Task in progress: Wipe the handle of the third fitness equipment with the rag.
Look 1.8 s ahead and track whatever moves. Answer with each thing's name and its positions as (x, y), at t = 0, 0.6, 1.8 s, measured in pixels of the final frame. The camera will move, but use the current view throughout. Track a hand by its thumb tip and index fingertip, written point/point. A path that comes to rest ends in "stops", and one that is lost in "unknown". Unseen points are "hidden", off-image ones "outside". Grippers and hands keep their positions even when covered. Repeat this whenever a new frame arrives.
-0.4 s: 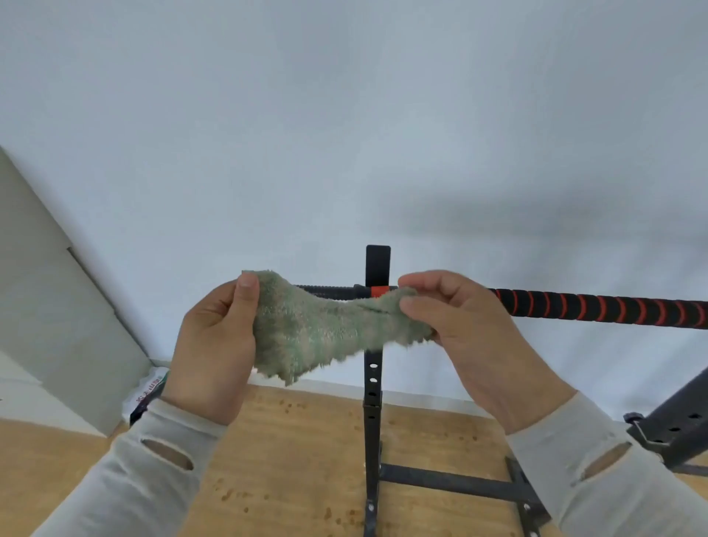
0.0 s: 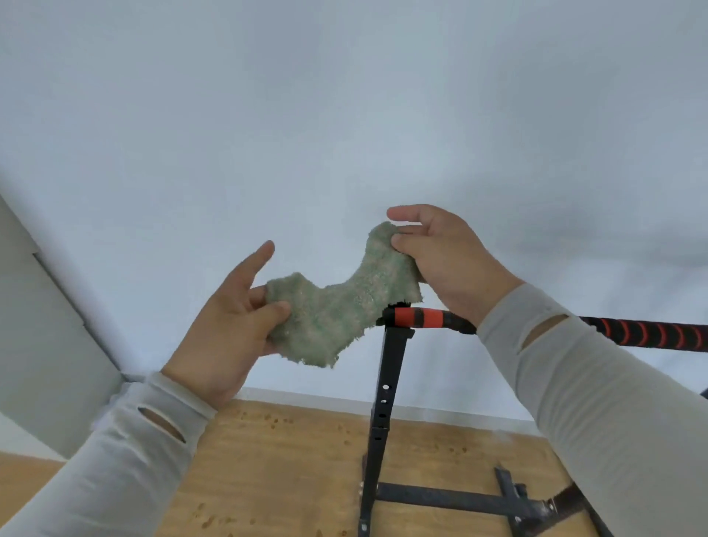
green rag: (346, 304) (345, 302) (338, 324)
left hand: (282, 304)/(272, 247) (322, 254)/(339, 250) (316, 309)/(327, 305)
right hand: (396, 239)/(385, 213) (356, 238)/(346, 220) (387, 301)/(377, 312)

